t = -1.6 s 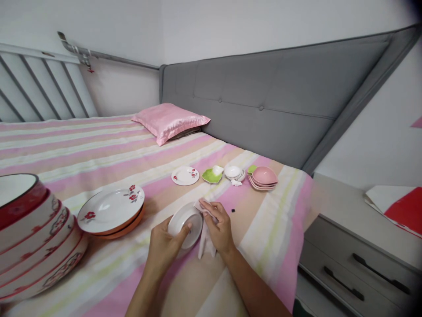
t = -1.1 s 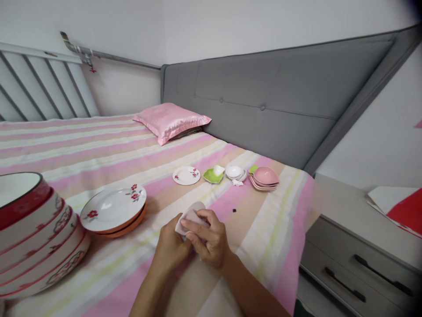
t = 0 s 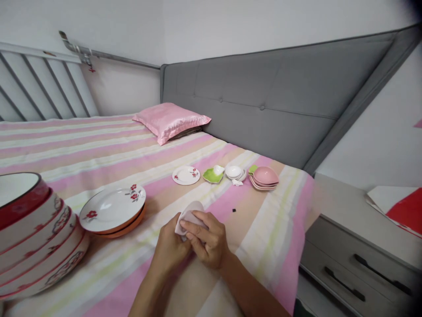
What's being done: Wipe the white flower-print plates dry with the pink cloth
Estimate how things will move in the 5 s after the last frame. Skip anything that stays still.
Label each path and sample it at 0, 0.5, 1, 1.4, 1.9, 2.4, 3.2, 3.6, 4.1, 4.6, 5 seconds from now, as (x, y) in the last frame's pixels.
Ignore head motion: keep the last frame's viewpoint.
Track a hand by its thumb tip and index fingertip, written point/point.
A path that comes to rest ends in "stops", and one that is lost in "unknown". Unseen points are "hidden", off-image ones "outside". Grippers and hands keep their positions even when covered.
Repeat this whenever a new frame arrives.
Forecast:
pink cloth: (193, 223) (207, 235) (206, 232) (192, 226) (203, 234) (198, 234) (206, 235) (208, 231) (209, 230) (206, 234) (198, 225)
left hand: (192, 232)/(193, 224) (200, 234)/(200, 219) (199, 229)/(201, 211) (187, 235)/(192, 220) (193, 242)/(198, 218) (192, 240)/(195, 217) (197, 244)/(203, 220) (197, 236)/(198, 221) (200, 230)/(198, 219) (198, 226)/(199, 230) (198, 235)/(200, 227)
right hand: (190, 235)/(181, 222) (206, 209)/(203, 198) (209, 210)/(205, 196) (191, 238)/(182, 223) (205, 213)/(200, 202) (199, 222)/(192, 205) (208, 211)/(204, 195) (212, 205)/(207, 198) (215, 204)/(210, 199) (209, 208)/(206, 199) (198, 228)/(188, 215)

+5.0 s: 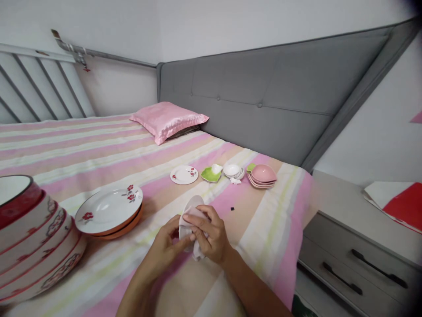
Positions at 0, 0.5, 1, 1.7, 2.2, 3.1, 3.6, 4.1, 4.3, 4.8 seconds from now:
small white flower-print plate: (189, 221) (195, 221) (199, 222) (184, 226) (188, 226) (189, 220) (194, 228) (198, 219) (195, 215) (195, 221)
pink cloth: (195, 225) (204, 235) (207, 233) (192, 224) (202, 237) (187, 228) (206, 236) (209, 230) (208, 230) (206, 233)
left hand: (195, 234)/(197, 227) (199, 245)/(205, 224) (200, 250)/(208, 221) (182, 241)/(192, 227) (194, 242)/(194, 226) (192, 242)/(201, 233) (196, 250)/(207, 229) (199, 234)/(199, 238) (195, 229)/(189, 218) (197, 232)/(196, 211)
right hand: (195, 228)/(185, 215) (209, 207)/(205, 196) (211, 206)/(207, 197) (192, 231)/(183, 218) (205, 211)/(200, 203) (187, 241)/(178, 228) (210, 208)/(204, 197) (215, 203)/(211, 198) (214, 203)/(210, 200) (211, 205)/(206, 199)

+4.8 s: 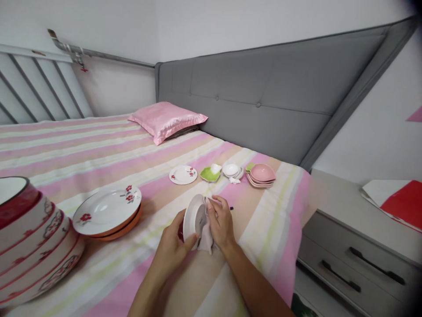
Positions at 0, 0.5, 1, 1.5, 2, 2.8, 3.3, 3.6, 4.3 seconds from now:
small white flower-print plate: (194, 221) (194, 217) (197, 221) (199, 221) (194, 216) (197, 221) (200, 214) (197, 216) (194, 222)
pink cloth: (206, 233) (193, 228) (206, 236) (209, 233) (189, 228) (209, 233) (210, 230) (209, 233) (198, 232)
left hand: (197, 232)/(195, 211) (194, 233)/(196, 214) (200, 237)/(203, 216) (203, 236)/(205, 217) (189, 236)/(195, 223) (199, 239)/(205, 224) (196, 230)/(200, 229) (191, 222)/(194, 227) (189, 221)/(191, 234)
right hand: (210, 205)/(205, 199) (192, 231)/(186, 226) (210, 207)/(208, 201) (215, 203)/(213, 199) (187, 235)/(180, 231) (213, 202)/(213, 201) (219, 202)/(219, 201) (214, 203)/(213, 204) (194, 225)/(188, 219)

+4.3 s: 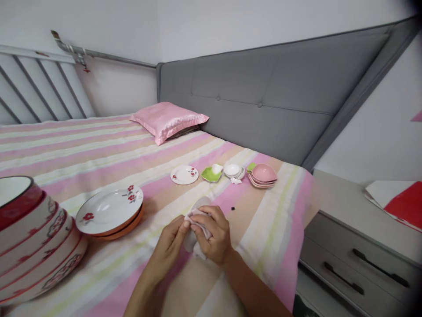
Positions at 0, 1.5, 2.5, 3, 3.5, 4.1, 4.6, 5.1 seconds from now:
pink cloth: (200, 232) (193, 227) (206, 237) (197, 236) (203, 235) (208, 234) (192, 224) (205, 234)
left hand: (191, 221)/(193, 234) (185, 244)/(195, 220) (189, 225)/(194, 206) (185, 220)/(193, 206) (198, 237)/(198, 207) (197, 249)/(204, 213) (189, 248)/(200, 230) (195, 247)/(203, 214)
right hand: (196, 225)/(190, 219) (194, 232)/(183, 223) (210, 207)/(206, 203) (196, 225)/(187, 219) (209, 209)/(203, 201) (215, 204)/(213, 200) (194, 231)/(185, 225) (209, 209)/(205, 202)

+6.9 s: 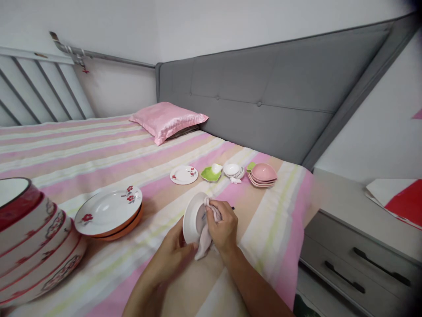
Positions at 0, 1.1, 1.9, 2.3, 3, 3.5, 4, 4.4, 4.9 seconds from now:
small white flower-print plate: (197, 218) (197, 214) (194, 222) (192, 223) (196, 221) (186, 217) (200, 217) (199, 215) (188, 205)
pink cloth: (205, 235) (204, 236) (216, 221) (203, 220) (193, 241) (203, 228) (209, 223) (203, 239) (204, 243)
left hand: (202, 245)/(205, 214) (199, 234)/(199, 205) (187, 238)/(188, 210) (189, 224)/(187, 220) (183, 220)/(188, 219) (177, 219)/(181, 215) (195, 216)/(199, 213) (192, 215)/(197, 214) (180, 211)/(185, 208)
right hand: (212, 208)/(208, 203) (211, 209)/(206, 204) (221, 202)/(220, 192) (199, 220)/(202, 202) (191, 234)/(178, 225) (206, 220)/(196, 218) (213, 208)/(206, 196) (199, 222)/(188, 205) (205, 225)/(188, 222)

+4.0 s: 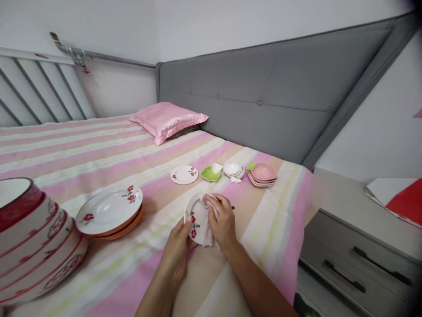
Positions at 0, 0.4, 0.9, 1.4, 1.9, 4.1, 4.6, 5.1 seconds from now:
small white flower-print plate: (200, 217) (199, 214) (188, 204) (191, 209) (191, 209) (182, 209) (177, 206) (183, 208)
pink cloth: (209, 222) (203, 239) (204, 242) (212, 227) (222, 216) (213, 223) stops
left hand: (195, 215)/(199, 212) (192, 214)/(197, 214) (180, 210)/(185, 207) (177, 211)/(184, 207) (175, 212)/(182, 206) (174, 210)/(179, 211) (164, 210)/(169, 204) (169, 210)/(174, 206)
right hand: (213, 208)/(206, 195) (200, 221)/(188, 205) (205, 224)/(189, 222) (219, 207)/(212, 191) (235, 197)/(234, 188) (214, 212)/(207, 202) (213, 211)/(208, 200) (215, 219)/(207, 202)

